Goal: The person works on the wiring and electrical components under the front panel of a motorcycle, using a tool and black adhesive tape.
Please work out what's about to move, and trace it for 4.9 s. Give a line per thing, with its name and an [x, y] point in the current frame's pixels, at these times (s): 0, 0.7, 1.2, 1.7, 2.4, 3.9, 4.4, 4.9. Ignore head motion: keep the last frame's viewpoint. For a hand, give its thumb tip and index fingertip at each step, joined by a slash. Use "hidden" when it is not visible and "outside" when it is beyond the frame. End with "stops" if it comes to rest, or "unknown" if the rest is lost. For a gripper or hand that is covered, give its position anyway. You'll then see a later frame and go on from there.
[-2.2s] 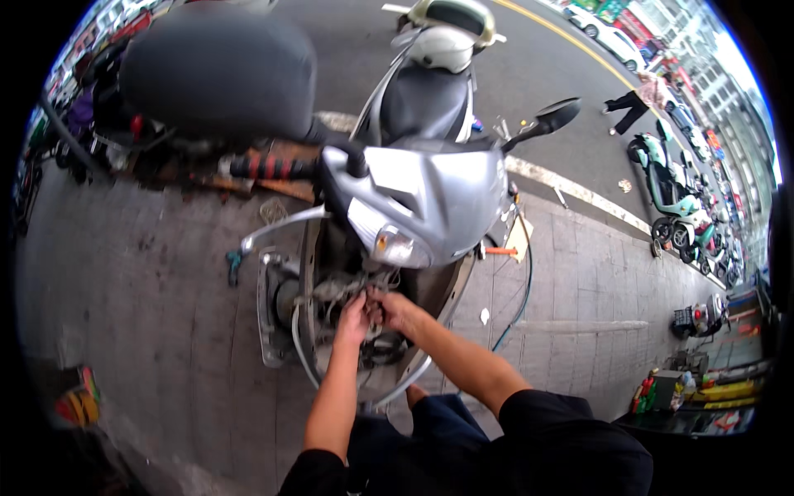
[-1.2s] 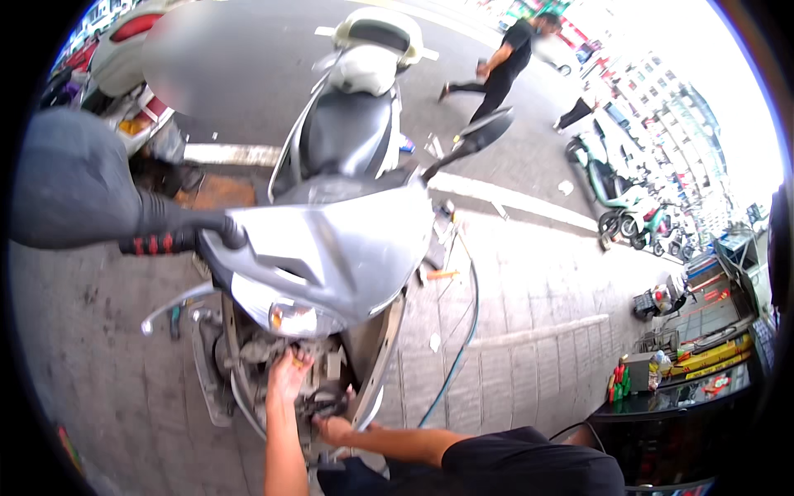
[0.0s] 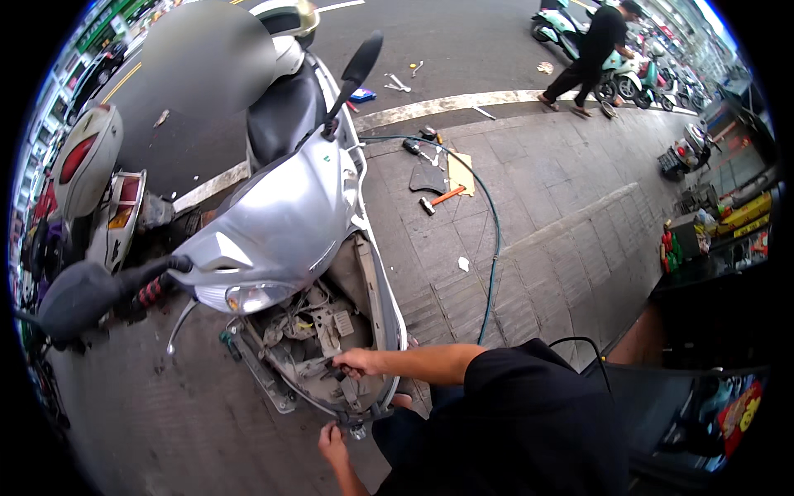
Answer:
roll of black electrical tape: [337, 365] [296, 406] [338, 361] [358, 353] [350, 361] [332, 387] [344, 389] [359, 394]
left hand: [334, 427]/[336, 423] [320, 416]/[277, 385] [361, 367]/[328, 343] [380, 361]/[352, 338] [372, 370]/[348, 344] [358, 389]/[321, 370] [362, 393]/[329, 378] [378, 404]/[357, 380]
right hand: [332, 362]/[341, 366] [318, 408]/[310, 395] [364, 360]/[367, 348] [380, 348]/[376, 333] [366, 356]/[364, 342] [353, 376]/[346, 366] [358, 369]/[350, 363] [371, 382]/[365, 372]

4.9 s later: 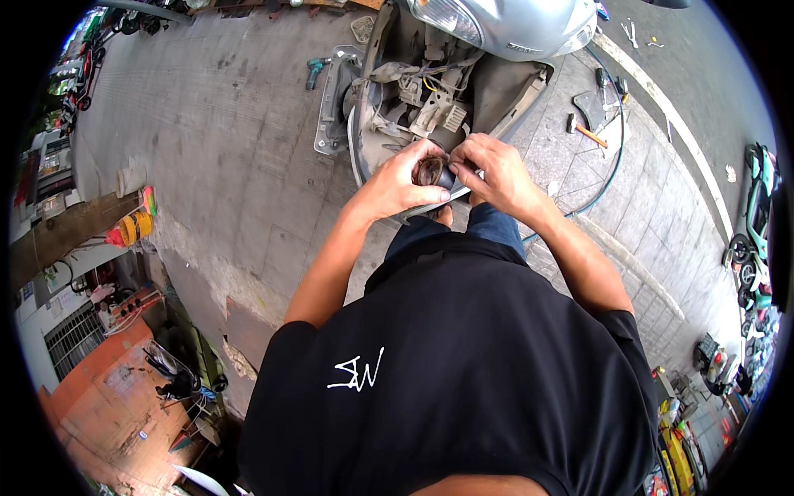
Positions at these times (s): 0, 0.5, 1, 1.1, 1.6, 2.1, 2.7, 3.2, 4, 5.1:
roll of black electrical tape: [434, 174] [431, 172] [444, 115] [442, 116] [453, 80] [455, 95] [447, 90] [446, 91] [448, 85] [430, 86]
thin yellow wire: [429, 84] [429, 84] [429, 84] [429, 84] [430, 90] [432, 92] [432, 90] hidden hidden [444, 94]
left hand: [444, 196]/[439, 163] [436, 193]/[429, 163] [437, 118]/[439, 112] [436, 118]/[437, 114] [417, 89]/[426, 88] [426, 89]/[429, 88] [431, 88]/[434, 89] [430, 89]/[429, 86] [440, 79]/[445, 82] [415, 75]/[437, 76]
right hand: [457, 173]/[462, 159] [444, 153]/[449, 143] [448, 125]/[453, 121] [447, 122]/[450, 126] [453, 67]/[452, 78] [450, 86]/[450, 90] [440, 86]/[440, 84] [435, 82]/[447, 82] [439, 68]/[456, 66] [444, 91]/[451, 89]

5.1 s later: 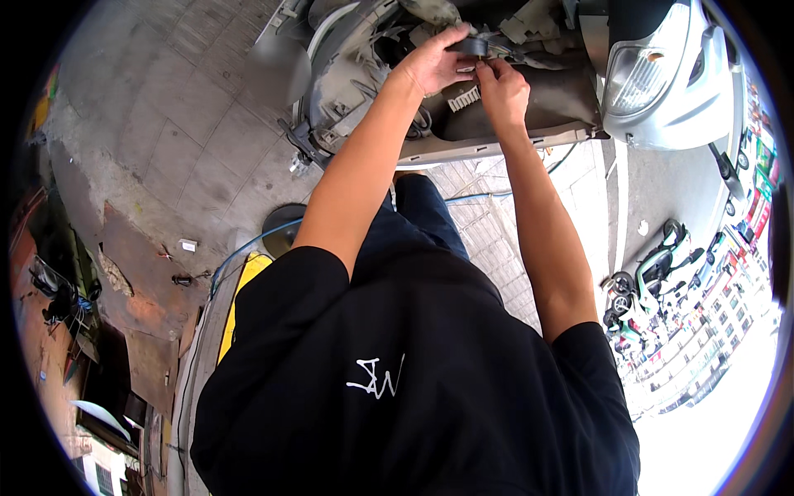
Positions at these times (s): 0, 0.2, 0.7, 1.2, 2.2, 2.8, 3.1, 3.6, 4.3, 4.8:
roll of black electrical tape: [468, 47] [460, 54] [457, 48] [473, 56] [487, 54] [472, 57] [459, 55] [458, 49] [483, 59] [478, 56]
thin yellow wire: [479, 67] [475, 65] [466, 61] [466, 61] hidden hidden hidden [465, 66] [457, 62] [452, 59]
left hand: [462, 25]/[481, 40] [456, 40]/[465, 42] [467, 46]/[469, 41] [458, 25]/[483, 47] [467, 49]/[465, 47] [456, 32]/[463, 42] [470, 42]/[471, 48] [459, 48]/[459, 42] [464, 48]/[459, 49] [464, 44]/[463, 49]
right hand: [481, 63]/[483, 62] [479, 63]/[480, 65] [474, 58]/[466, 62] [467, 62]/[458, 62] [471, 61]/[458, 61] [457, 58]/[453, 65] [470, 64]/[468, 66] [473, 62]/[464, 65] [456, 58]/[453, 64] [490, 56]/[492, 57]

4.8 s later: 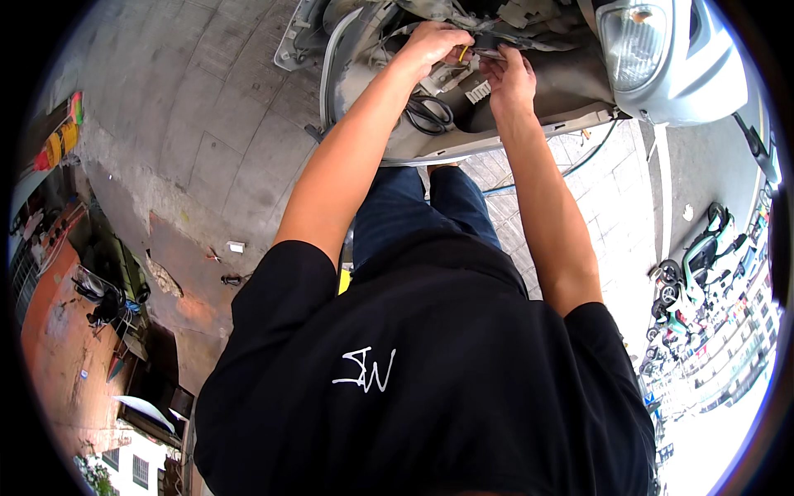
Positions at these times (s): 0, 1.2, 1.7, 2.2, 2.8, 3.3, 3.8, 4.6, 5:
roll of black electrical tape: [489, 47] [510, 42] [454, 38] [445, 41] [467, 45] [463, 48] [484, 120] hidden hidden
thin yellow wire: [463, 53] [486, 54] [477, 51] [465, 49] [453, 57] [462, 53] [470, 49] stops
left hand: [472, 36]/[473, 42] [484, 35]/[491, 41] [443, 10]/[472, 28] [453, 36]/[448, 32] [457, 32]/[455, 35] [458, 35]/[455, 42] [474, 28]/[468, 39] [473, 50]/[484, 42] [472, 47]/[476, 41]
right hand: [500, 45]/[504, 46] [494, 54]/[493, 60] [477, 59]/[479, 58] [463, 56]/[468, 61] [479, 43]/[482, 44] [460, 51]/[465, 44] [476, 129]/[468, 116] [485, 35]/[482, 41] [495, 47]/[493, 46]

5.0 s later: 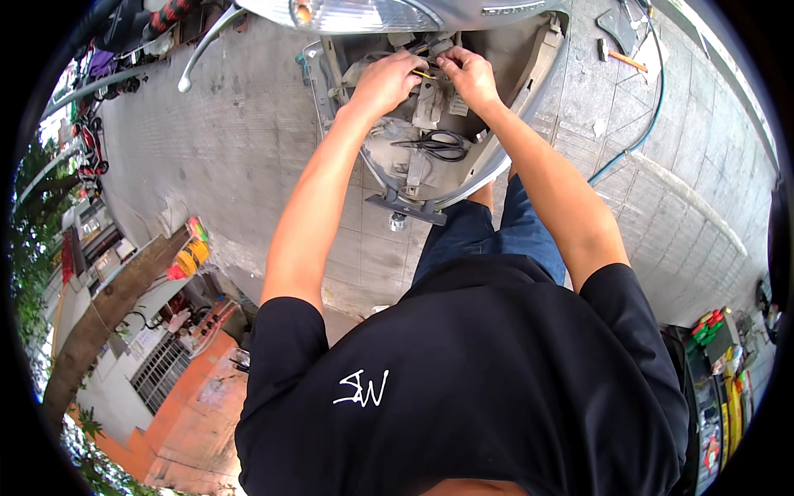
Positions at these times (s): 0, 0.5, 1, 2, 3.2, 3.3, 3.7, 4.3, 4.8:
thin yellow wire: [424, 74] [429, 60] [433, 61] stops
left hand: [420, 76]/[421, 68] [425, 60]/[425, 55] stops

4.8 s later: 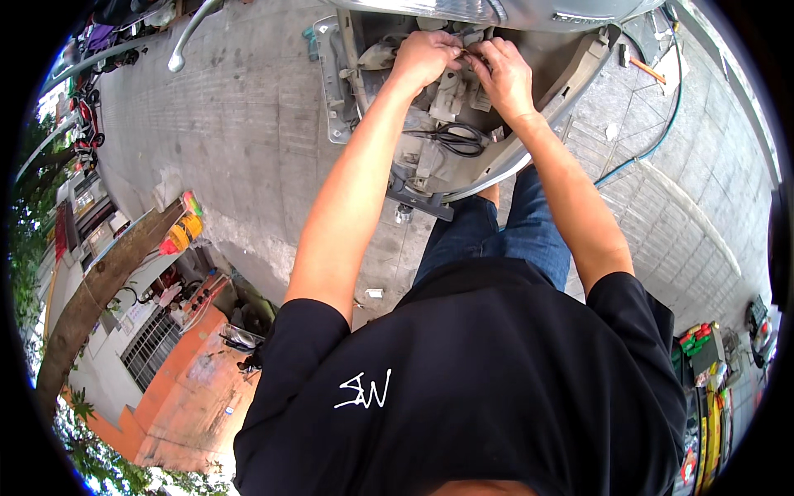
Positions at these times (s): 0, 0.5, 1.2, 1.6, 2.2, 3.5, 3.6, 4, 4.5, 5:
roll of black electrical tape: hidden hidden [500, 85] [502, 94] [505, 118] [477, 216] [486, 217] [535, 239] [552, 229] [469, 243]
left hand: [457, 49]/[457, 46] [458, 49]/[458, 46] [459, 48]/[458, 47] [464, 46]/[454, 48] [478, 119]/[483, 117] [468, 218]/[459, 212] [476, 219]/[467, 217] [489, 237]/[494, 227] [535, 231]/[534, 228] [357, 312]/[374, 311]
right hand: [470, 59]/[474, 51] [468, 54]/[470, 57] [462, 42]/[465, 51] [494, 35]/[480, 55] [512, 43]/[478, 61] [493, 218]/[494, 207] [500, 219]/[501, 211] [526, 270]/[524, 236] [561, 256]/[557, 229] [520, 212]/[482, 198]

